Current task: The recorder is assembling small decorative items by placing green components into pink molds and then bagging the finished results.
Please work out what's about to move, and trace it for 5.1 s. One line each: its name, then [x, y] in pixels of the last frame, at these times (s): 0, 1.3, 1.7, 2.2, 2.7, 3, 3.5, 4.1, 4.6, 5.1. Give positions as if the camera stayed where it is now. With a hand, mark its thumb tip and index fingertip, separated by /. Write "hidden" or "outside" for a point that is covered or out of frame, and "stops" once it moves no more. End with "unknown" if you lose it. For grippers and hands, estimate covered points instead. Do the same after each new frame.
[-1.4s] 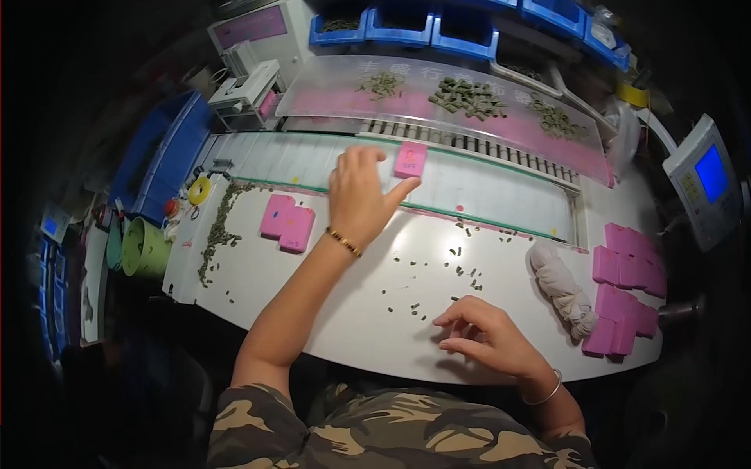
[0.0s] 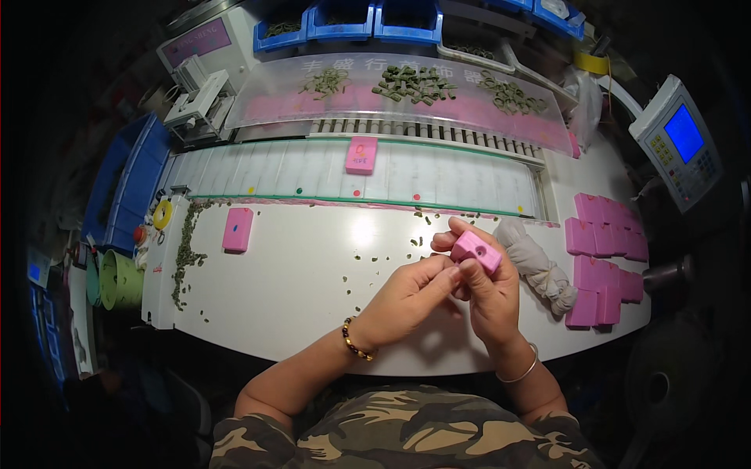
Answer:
pink rubber mold: [475, 252] [445, 250] [403, 258] [422, 274] [409, 320] [416, 299] [414, 297] [412, 294] [392, 276] [401, 261]
green wax ring: hidden [422, 246] [402, 241] [414, 268] [435, 249] [433, 252] [432, 256] [475, 247] hidden hidden
twisted white cloth pouch: [536, 267] [536, 267] [536, 267] [536, 267] [536, 267] [536, 267] [536, 267] [536, 267] [536, 267] [513, 251]
left hand: [455, 272]/[470, 282] [433, 266]/[425, 196] [396, 208]/[408, 220] [416, 225]/[423, 243] [427, 265]/[440, 274] [430, 270]/[436, 262] [415, 258]/[426, 245] [435, 264]/[440, 255] [400, 227]/[414, 232] [389, 217]/[403, 222]
right hand: [456, 267]/[454, 222] [453, 283]/[464, 220] [410, 313]/[411, 287] [430, 277]/[433, 262] [448, 280]/[447, 271] [441, 276]/[447, 270] [459, 261]/[464, 246] [483, 247]/[478, 240] [571, 115]/[568, 104] [527, 275]/[505, 236]

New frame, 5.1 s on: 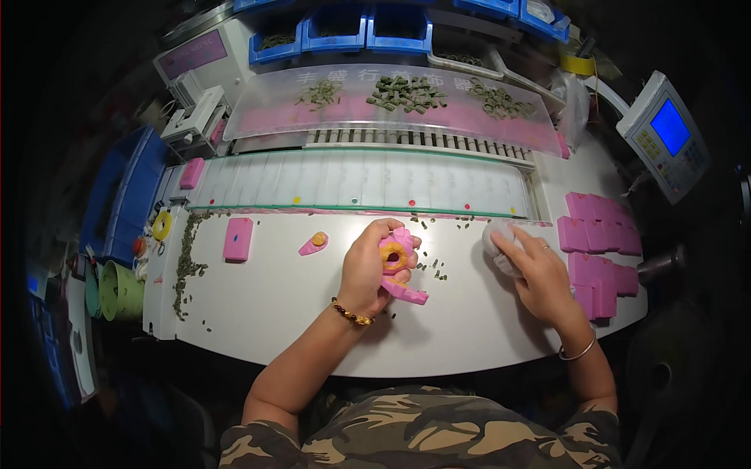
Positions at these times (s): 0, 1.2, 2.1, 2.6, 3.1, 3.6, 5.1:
pink rubber mold: [399, 265] [274, 213] [392, 252] [402, 250] [420, 251] [423, 249] [431, 249]
small pink and yellow mold insert: [313, 244] [313, 244] [515, 209] [520, 202] [498, 227] [436, 247] hidden
twisted white cloth pouch: [507, 251] [514, 274] stops
left hand: [386, 223]/[399, 228] [251, 215]/[258, 195] [382, 253]/[386, 230] [396, 257]/[392, 238] [412, 249]/[409, 231] [423, 250]/[424, 236] [418, 237]/[413, 222]
right hand: [522, 274]/[499, 237] [367, 265]/[344, 236] [512, 217]/[509, 209] [517, 206]/[517, 203] [495, 231]/[496, 232] [442, 264]/[448, 252] [426, 265]/[436, 228]

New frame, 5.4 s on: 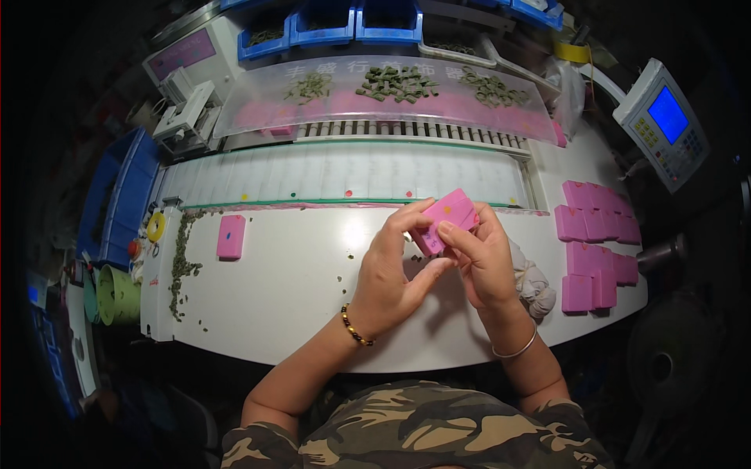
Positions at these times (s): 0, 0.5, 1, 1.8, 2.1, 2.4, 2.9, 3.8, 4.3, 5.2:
pink rubber mold: [445, 220] [435, 245] [460, 263] [442, 255] [433, 248] [431, 246] [417, 277] [211, 170] stops
pink rubber mold with blue dot: [231, 236] [231, 236] [231, 236] [231, 236] [231, 236] [231, 236] [231, 236] [302, 236] [365, 236] [431, 258]
left hand: [444, 258]/[427, 219] [398, 218]/[437, 229] [426, 254]/[435, 248] [411, 250]/[424, 248] [401, 242]/[417, 248] [402, 235]/[417, 233] [427, 304]/[433, 262] [273, 198]/[240, 177] [370, 263]/[359, 223] [437, 293]/[417, 257]
right hand: [447, 223]/[455, 208] [442, 235]/[444, 215] [461, 246]/[457, 240] [442, 265]/[441, 250] [449, 246]/[434, 236] [445, 242]/[434, 226] [453, 286]/[445, 262] [436, 285]/[434, 274] [412, 279]/[411, 237] [429, 278]/[429, 225]

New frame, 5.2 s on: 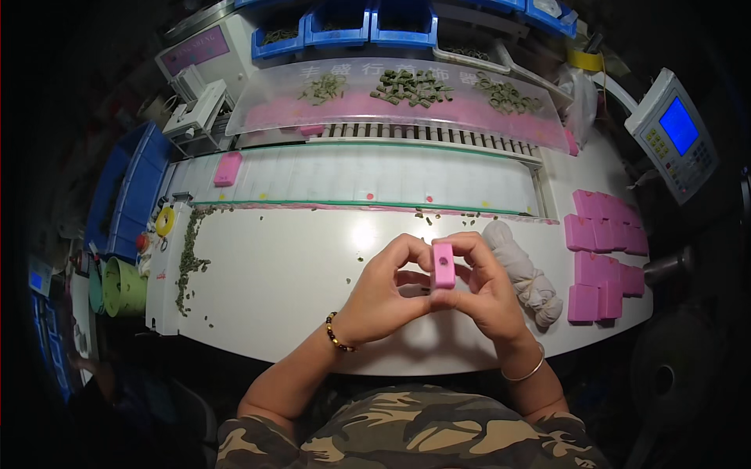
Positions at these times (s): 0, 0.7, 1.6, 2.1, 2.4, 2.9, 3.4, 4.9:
pink rubber mold with blue dot: [442, 265] [441, 277] [395, 260] [409, 268] [398, 256] [429, 292] [421, 288] [418, 280]
green wax ring: hidden hidden [400, 237] [405, 266] [415, 261] [432, 244] [429, 234] [440, 248]
left hand: [445, 299]/[427, 263] [441, 310]/[429, 269] [384, 210]/[395, 223] [387, 219]/[405, 243] [371, 211]/[392, 228] [443, 258]/[443, 231] [426, 250]/[431, 243] [426, 259]/[432, 249]
right hand: [438, 284]/[440, 231] [436, 306]/[442, 253] [401, 314]/[400, 279] [420, 269]/[426, 260] [430, 269]/[434, 258] [455, 241]/[453, 236] [441, 261]/[446, 257] [449, 254]/[447, 240]

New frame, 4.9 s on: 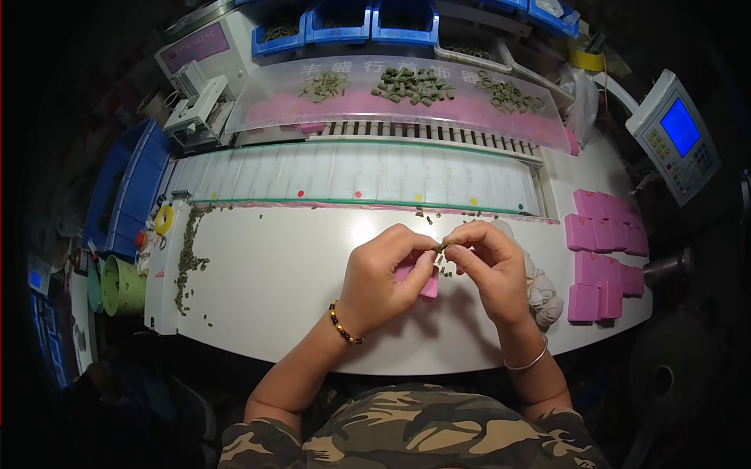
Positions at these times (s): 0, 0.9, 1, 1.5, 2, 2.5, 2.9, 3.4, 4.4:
pink rubber mold with blue dot: [420, 279] [402, 287] [401, 283] [410, 259] [413, 268] [402, 253] [423, 265] [453, 261] [419, 230]
twisted white cloth pouch: [536, 283] [536, 283] [536, 283] [512, 232] [480, 260] [528, 258] [547, 274] stops
left hand: [427, 258]/[433, 248] [416, 245]/[421, 252] [409, 236]/[418, 243] [386, 211]/[425, 223] [395, 218]/[427, 214] [370, 202]/[400, 212] [405, 239]/[404, 232] [443, 271]/[442, 246] [429, 262]/[411, 231]
right hand: [450, 253]/[448, 239] [579, 95]/[573, 92] [562, 131]/[560, 121] [519, 256]/[501, 212] [481, 287]/[453, 256] [521, 269]/[503, 240] [446, 303]/[440, 291] [463, 272]/[463, 262] [428, 236]/[448, 205]

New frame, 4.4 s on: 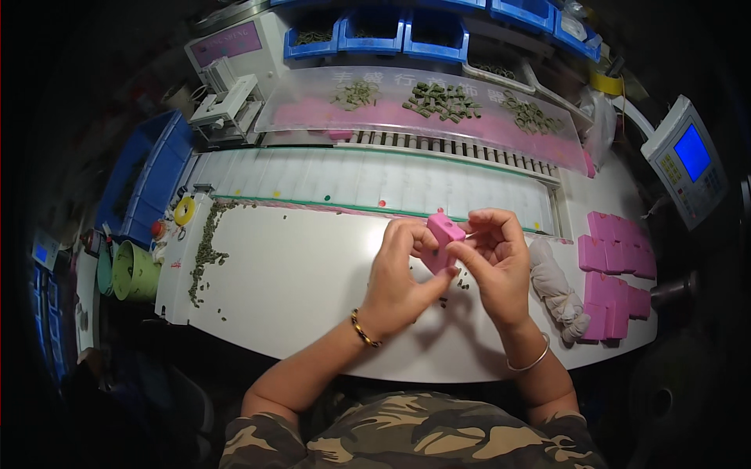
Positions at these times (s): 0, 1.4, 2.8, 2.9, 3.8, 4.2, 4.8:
pink rubber mold with blue dot: [442, 242] [212, 166] [212, 166] [212, 166] [292, 218] [339, 265] [339, 266]
left hand: [449, 273]/[434, 242] [474, 370]/[487, 330] [318, 278]/[309, 228] [265, 215]/[247, 178] [295, 230]/[281, 217] [341, 278]/[331, 260] [164, 199]/[165, 199]
right hand: [451, 248]/[472, 219] [375, 267]/[376, 218] [507, 255]/[513, 218] [502, 256]/[510, 218] [612, 223]/[626, 191] [659, 216]/[671, 193] [669, 215]/[679, 195]

